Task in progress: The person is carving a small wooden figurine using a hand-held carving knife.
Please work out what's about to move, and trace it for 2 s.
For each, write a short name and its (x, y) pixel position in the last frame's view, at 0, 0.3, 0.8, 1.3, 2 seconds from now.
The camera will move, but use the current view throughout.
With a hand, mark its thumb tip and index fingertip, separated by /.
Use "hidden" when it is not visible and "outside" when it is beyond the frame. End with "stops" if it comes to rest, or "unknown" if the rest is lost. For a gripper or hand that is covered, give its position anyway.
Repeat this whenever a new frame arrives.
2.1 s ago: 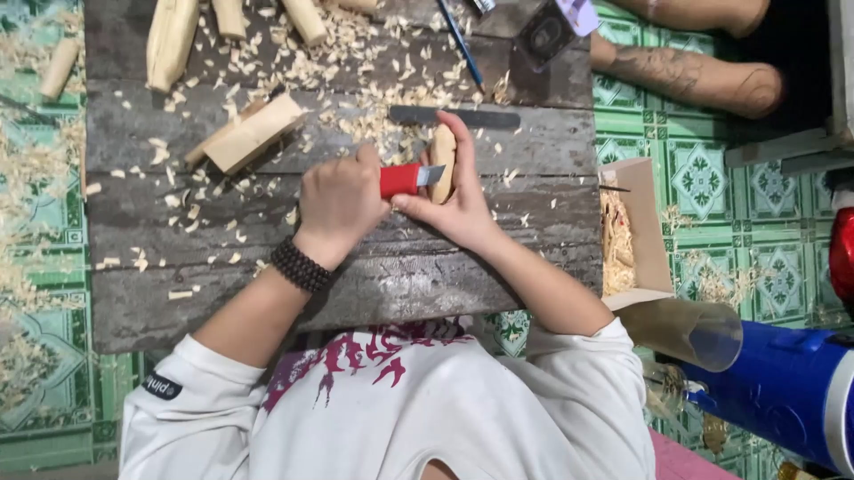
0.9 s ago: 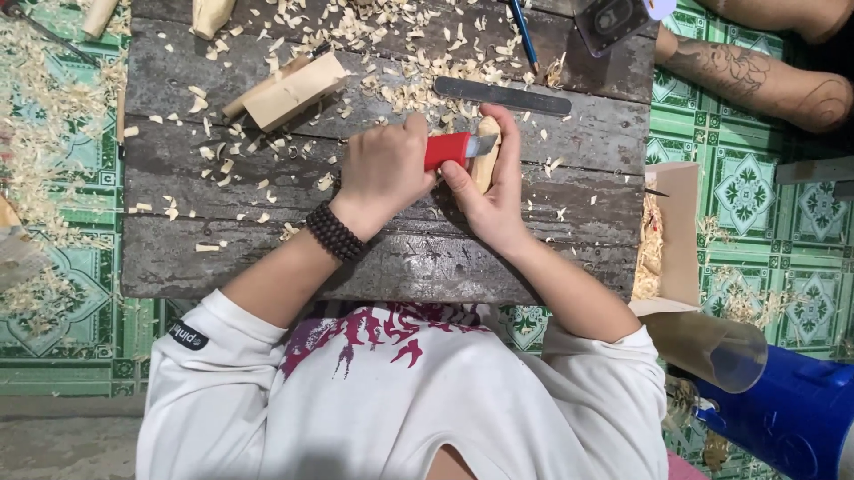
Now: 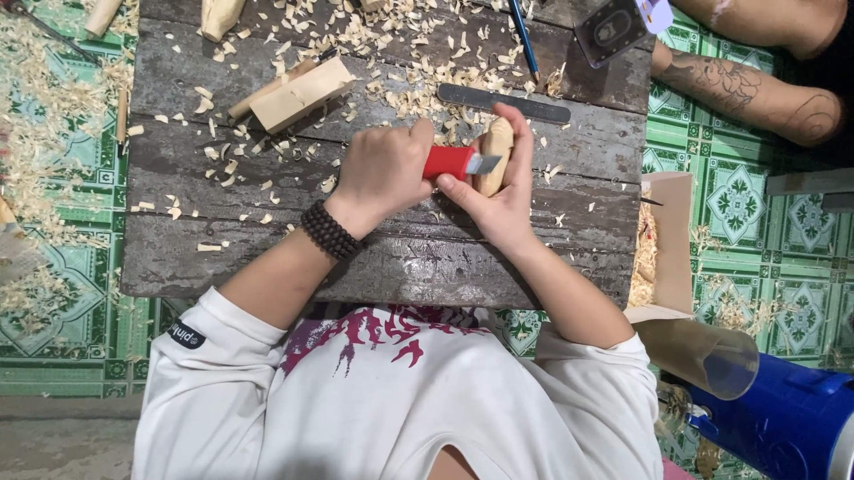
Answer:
small partly carved wooden figurine: (494, 156) (491, 155) (493, 151) (492, 151) (499, 133)
left hand: (419, 167)/(420, 150) (417, 163)/(416, 150) (428, 166)/(418, 146) (422, 169)/(415, 143) (483, 235)/(557, 186)
right hand: (440, 173)/(502, 102) (440, 175)/(495, 102) (449, 164)/(494, 101) (445, 177)/(501, 100) (457, 183)/(506, 94)

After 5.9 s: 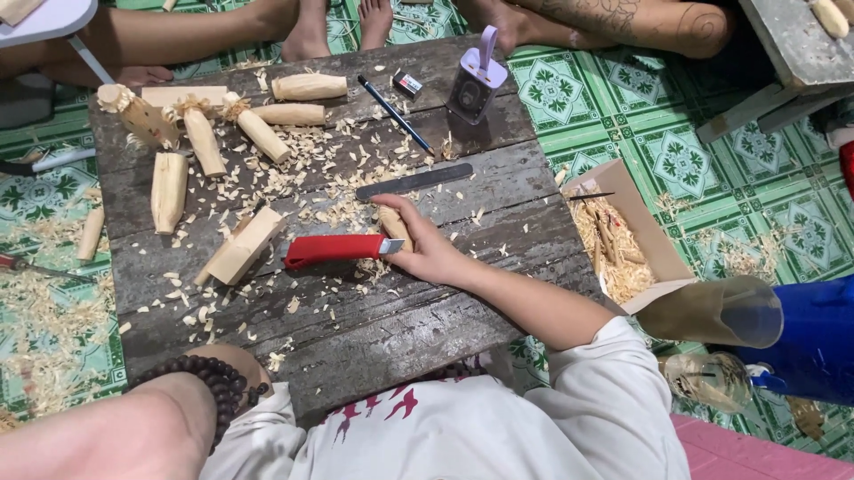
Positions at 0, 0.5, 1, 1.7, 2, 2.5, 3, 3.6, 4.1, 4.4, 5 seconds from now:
small partly carved wooden figurine: (395, 227) (385, 229) (378, 233) (427, 205) (456, 212) (427, 245) (428, 239) (422, 259) (441, 186) (407, 198) (345, 222)
right hand: (381, 248)/(371, 193) (377, 253)/(364, 197) (379, 254)/(364, 200) (413, 207)/(431, 155) (493, 193)/(473, 184) (490, 191)/(440, 194) (481, 194)/(427, 201) (477, 222)/(427, 224) (423, 180)/(426, 147) (359, 157)/(361, 101) (359, 152)/(359, 92)

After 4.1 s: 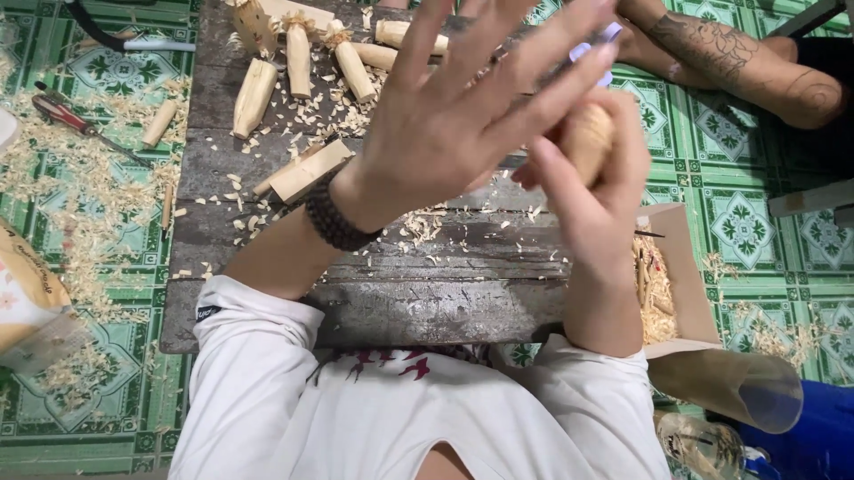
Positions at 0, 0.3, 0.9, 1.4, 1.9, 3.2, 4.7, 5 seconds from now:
small partly carved wooden figurine: (584, 144) (544, 148) (471, 156) stops
left hand: (551, 71)/(601, 43) (469, 62)/(567, 13) (513, 81)/(520, 21) (506, 87)/(516, 75) (495, 101)/(508, 80) (530, 118)/(532, 44) (520, 130)/(552, 75) (525, 148)/(555, 77)
right hand: (536, 146)/(554, 112) (456, 114)/(479, 59) (447, 113)/(471, 52) (435, 158)/(441, 118) (440, 183)/(449, 138) (551, 117)/(552, 102) (546, 131)/(547, 127) (512, 150)/(522, 134)

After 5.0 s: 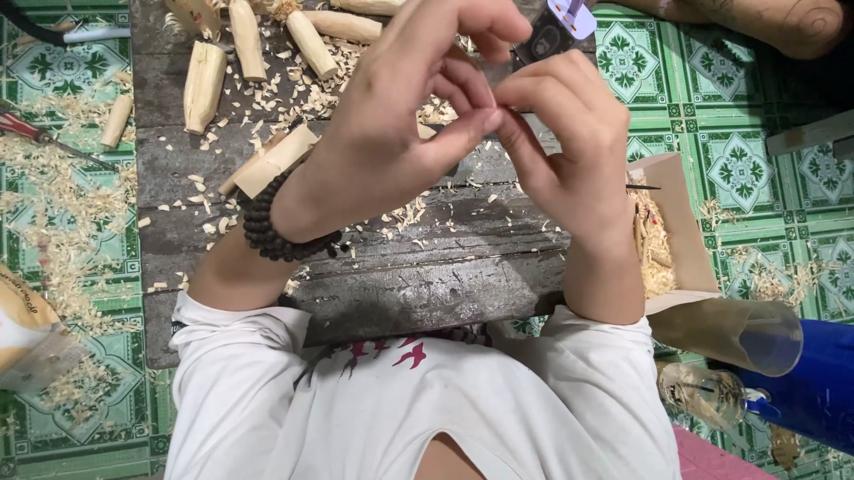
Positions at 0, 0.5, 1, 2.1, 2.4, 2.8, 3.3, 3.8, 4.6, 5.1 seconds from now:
left hand: (491, 119)/(514, 30) (451, 128)/(509, 96) (463, 147)/(514, 65) (482, 165)/(530, 86) (504, 166)/(546, 90) (509, 143)/(534, 76) (483, 156)/(531, 79) (501, 167)/(546, 138) (503, 144)/(544, 83) (499, 147)/(535, 87)
right hand: (481, 119)/(489, 101) (470, 143)/(466, 129) (476, 132)/(478, 128) (472, 151)/(480, 138) (477, 159)/(491, 143) (484, 124)/(492, 100) (472, 135)/(487, 93) (484, 142)/(500, 64) (511, 117)/(475, 69) (501, 119)/(484, 77)

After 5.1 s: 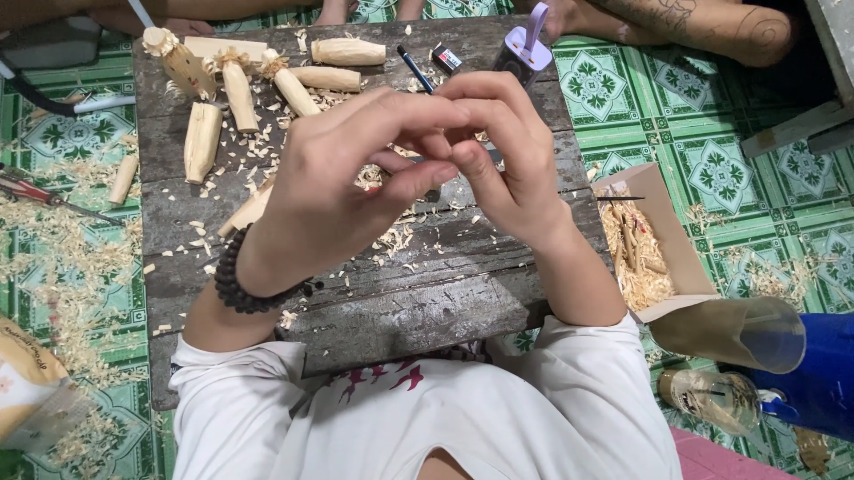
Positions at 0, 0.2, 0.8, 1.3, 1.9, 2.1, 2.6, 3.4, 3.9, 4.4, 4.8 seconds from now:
left hand: (451, 170)/(469, 118) (450, 160)/(473, 122) (460, 199)/(479, 134) (467, 195)/(481, 150) (425, 173)/(483, 134) (425, 182)/(482, 130) (450, 203)/(488, 135) (515, 254)/(542, 127) (540, 273)/(597, 254) (480, 162)/(500, 136) (485, 155)/(522, 109)
right hand: (452, 146)/(436, 112) (447, 145)/(428, 117) (459, 188)/(448, 157) (467, 186)/(465, 166) (473, 182)/(462, 157) (469, 175)/(465, 154) (470, 177)/(460, 149) (457, 206)/(438, 96) (488, 203)/(466, 96) (472, 189)/(468, 61) (429, 170)/(423, 128)

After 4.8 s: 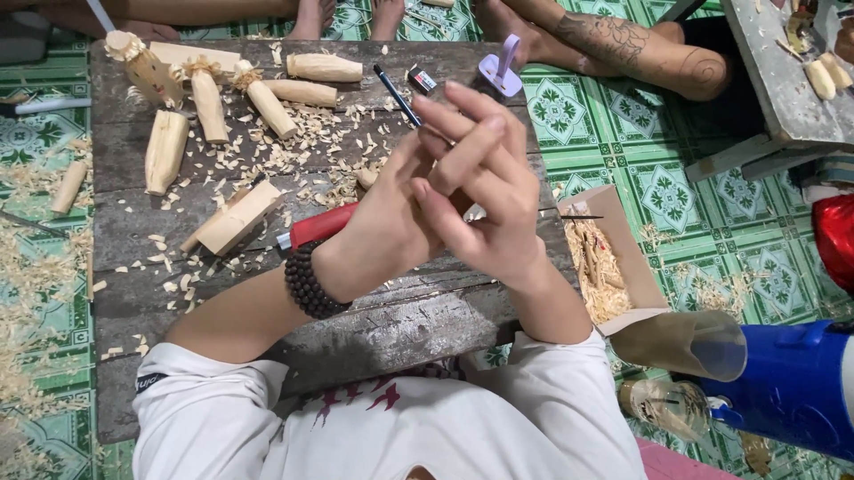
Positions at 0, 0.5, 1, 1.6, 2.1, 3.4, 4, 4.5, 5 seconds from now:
red utility knife: (324, 224) (324, 224) (324, 224) (324, 224) (324, 224) hidden hidden hidden (377, 211)
left hand: (466, 174)/(502, 132) (467, 172)/(498, 114) (451, 247)/(482, 199) (467, 233)/(497, 204) (463, 216)/(493, 188) (449, 199)/(457, 186) (440, 206)/(437, 197) (428, 183)/(425, 170) (363, 186)/(362, 185)
right hand: (414, 186)/(409, 147) (434, 165)/(500, 52) (411, 200)/(392, 163) (514, 194)/(430, 84) (544, 197)/(414, 128) (487, 167)/(435, 73) (464, 171)/(381, 137) (411, 158)/(396, 118) (402, 148)/(397, 132)

